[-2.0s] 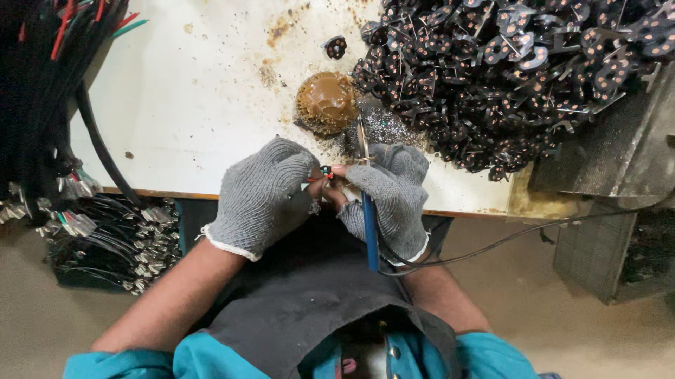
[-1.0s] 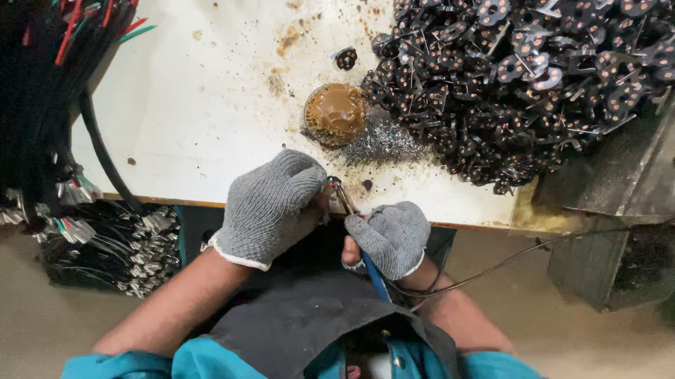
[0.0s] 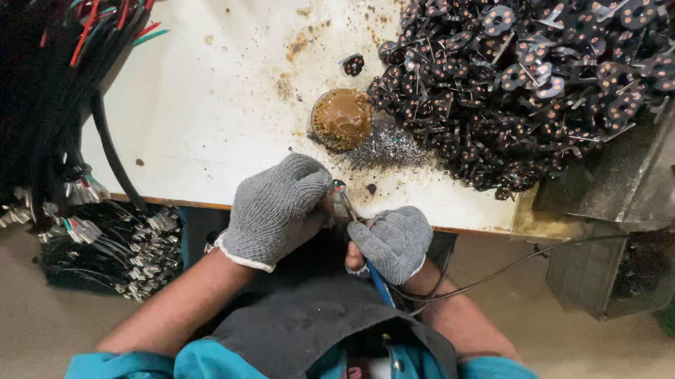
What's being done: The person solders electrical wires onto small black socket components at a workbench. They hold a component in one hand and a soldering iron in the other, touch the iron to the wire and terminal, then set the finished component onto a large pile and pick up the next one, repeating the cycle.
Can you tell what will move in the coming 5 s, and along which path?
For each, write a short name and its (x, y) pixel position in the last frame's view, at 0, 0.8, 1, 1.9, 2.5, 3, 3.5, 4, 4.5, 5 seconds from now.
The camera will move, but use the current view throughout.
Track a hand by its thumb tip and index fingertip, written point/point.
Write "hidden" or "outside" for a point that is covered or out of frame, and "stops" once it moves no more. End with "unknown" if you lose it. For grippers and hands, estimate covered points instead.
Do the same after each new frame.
blue-handled soldering iron: (369, 259) (389, 262) (448, 242) (436, 228) (423, 226) (395, 233) (386, 228) (370, 228) (379, 241) (396, 227)
small black socket component: (339, 185) (337, 192) (338, 195) (341, 193) (342, 196) (339, 201) (339, 197) stops
small black socket component: hidden hidden hidden (383, 196) (378, 196) (356, 214) (363, 203) (364, 193) (364, 196) (368, 199)
right hand: (355, 244)/(353, 231) (364, 239)/(372, 227) (420, 242)/(446, 209) (396, 202)/(429, 201) (383, 204)/(399, 200) (362, 218)/(364, 209) (365, 207)/(368, 195) (359, 209)/(355, 204) (351, 205)/(359, 207) (362, 211)/(374, 199)

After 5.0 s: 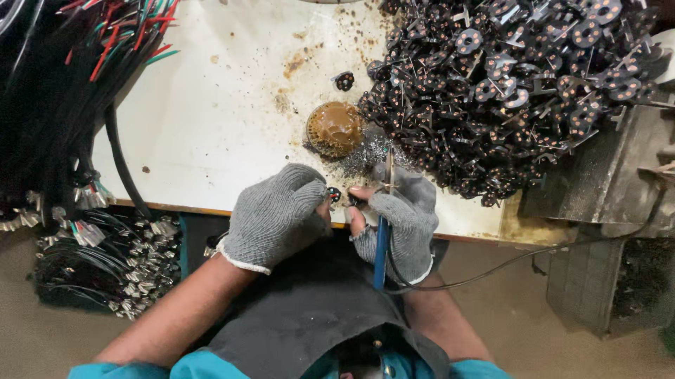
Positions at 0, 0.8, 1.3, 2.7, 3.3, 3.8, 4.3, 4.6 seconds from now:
blue-handled soldering iron: (383, 224) (407, 232) (386, 221) (421, 242) (415, 243) (418, 241) (418, 237) (405, 217)
black cable with red, green and white wires: hidden (334, 106) outside hidden hidden hidden hidden hidden
black cable with red, green and white wires: hidden hidden hidden (330, 245) (348, 249) (340, 264) (337, 243) (282, 176)
left hand: (325, 202)/(318, 198) (316, 146)/(341, 98) (334, 222)/(336, 210) (305, 271)/(319, 238) (342, 239)/(334, 244) (336, 278)/(330, 278) (343, 250)/(344, 235) (313, 172)/(298, 173)
right hand: (352, 210)/(362, 198) (373, 210)/(391, 194) (365, 202)/(373, 199) (363, 235)/(371, 226) (361, 245)/(366, 237) (359, 258)/(372, 242) (361, 239)/(369, 232) (362, 203)/(382, 198)

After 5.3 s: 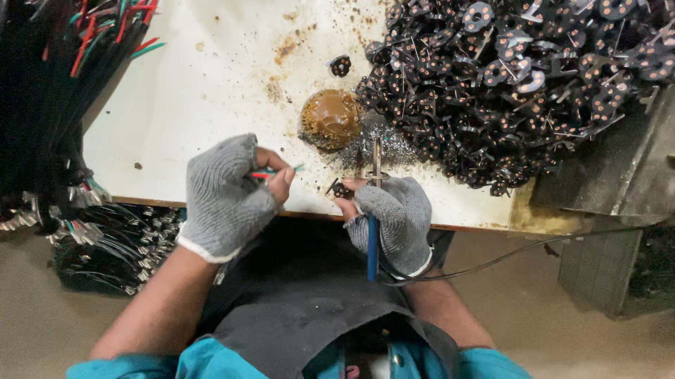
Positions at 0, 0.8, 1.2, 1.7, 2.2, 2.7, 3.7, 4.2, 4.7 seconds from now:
blue-handled soldering iron: (373, 216) (390, 256) (387, 255) (375, 266) (390, 262) (374, 266) (402, 216) (398, 210) (409, 220)
small black socket component: (342, 189) (340, 189) (340, 189) (340, 189) (340, 189) (340, 189) (340, 189) (339, 188) (331, 176)
black cable with red, green and white wires: (264, 175) (326, 200) (331, 200) (332, 200) (330, 201) (332, 200) (335, 202) (334, 202) (328, 213)
left hand: (294, 173)/(282, 171) (323, 216)/(325, 197) (327, 211)/(324, 194) (328, 211)/(321, 192) (326, 211)/(320, 192) (328, 209)/(317, 193) (330, 211)/(322, 194) (332, 211)/(322, 195) (334, 229)/(335, 202)
right hand: (339, 203)/(350, 186) (368, 238)/(369, 227) (364, 239)/(366, 223) (357, 244)/(356, 228) (369, 242)/(369, 226) (352, 234)/(355, 244) (369, 194)/(390, 185) (352, 203)/(373, 182) (350, 213)/(369, 203)

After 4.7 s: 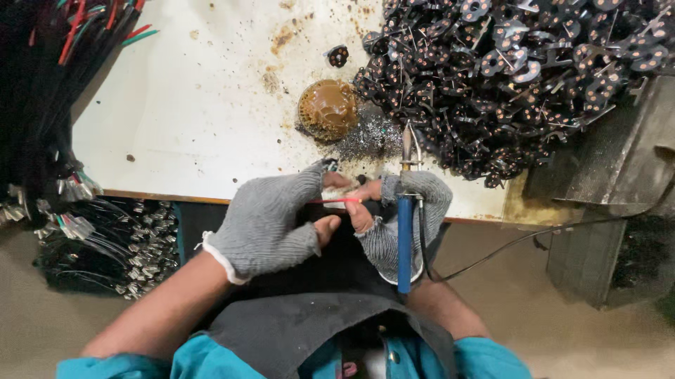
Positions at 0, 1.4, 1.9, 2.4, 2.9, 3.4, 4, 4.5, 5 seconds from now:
blue-handled soldering iron: (406, 208) (423, 200) (418, 194) (416, 200) (405, 223) (376, 208) (374, 203) (381, 234) (365, 244)
small black socket component: (329, 165) (270, 103) (283, 81) (284, 89) (347, 197) (334, 187) (331, 182) stops
black cable with red, green and white wires: (327, 202) (262, 140) (266, 113) (271, 116) (318, 223) (324, 189) (324, 183) (325, 184) hidden
left hand: (333, 217)/(334, 191) (298, 155)/(280, 159) (294, 121)/(282, 118) (296, 121)/(283, 119) (335, 242)/(328, 238) (320, 207)/(321, 193) (322, 201)/(311, 190) (320, 201)/(315, 191) (319, 197)/(324, 180)
right hand: (348, 203)/(367, 193) (366, 190)/(400, 176) (369, 181)/(412, 169) (367, 183)/(408, 174) (345, 214)/(362, 184) (337, 193)/(340, 175) (331, 196)/(343, 175) (343, 238)/(359, 199) (352, 235)/(350, 223)

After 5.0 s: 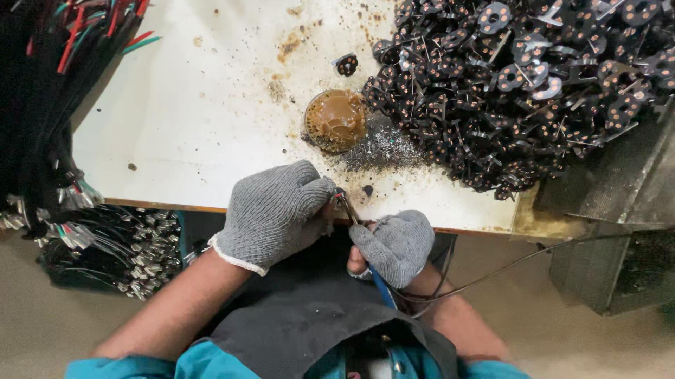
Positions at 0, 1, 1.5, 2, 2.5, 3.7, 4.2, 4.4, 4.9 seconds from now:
blue-handled soldering iron: (369, 257) (375, 263) (380, 265) (400, 249) (407, 241) (518, 217) (535, 208) (508, 235) (450, 248)
right hand: (357, 247)/(354, 235) (362, 246)/(354, 230) (362, 248)/(356, 233) (369, 242)/(381, 226) (377, 250)/(380, 235) (468, 171)/(511, 187) (490, 171)/(519, 177) (468, 190)/(523, 210) (414, 212)/(443, 221)

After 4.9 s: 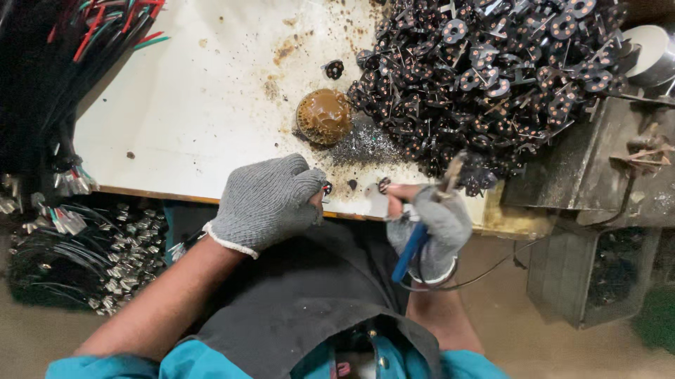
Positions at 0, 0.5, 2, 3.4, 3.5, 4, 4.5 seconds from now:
blue-handled soldering iron: (425, 223) (411, 205) (391, 200) (378, 213) stops
small black socket component: (385, 185) (360, 182) (344, 187) (336, 195) (337, 192) (338, 187) (339, 187)
left hand: (317, 193)/(311, 189) (317, 193)/(311, 190) (315, 195)/(312, 189) (316, 197)/(312, 188) (314, 197)/(311, 189) (258, 233)/(262, 209) (388, 121)/(423, 57)
right hand: (393, 193)/(418, 198) (360, 195)/(388, 184) (344, 189)/(374, 175) (342, 191)/(346, 186) (343, 189)/(349, 185) (345, 191)/(351, 179) (346, 195)/(355, 179)

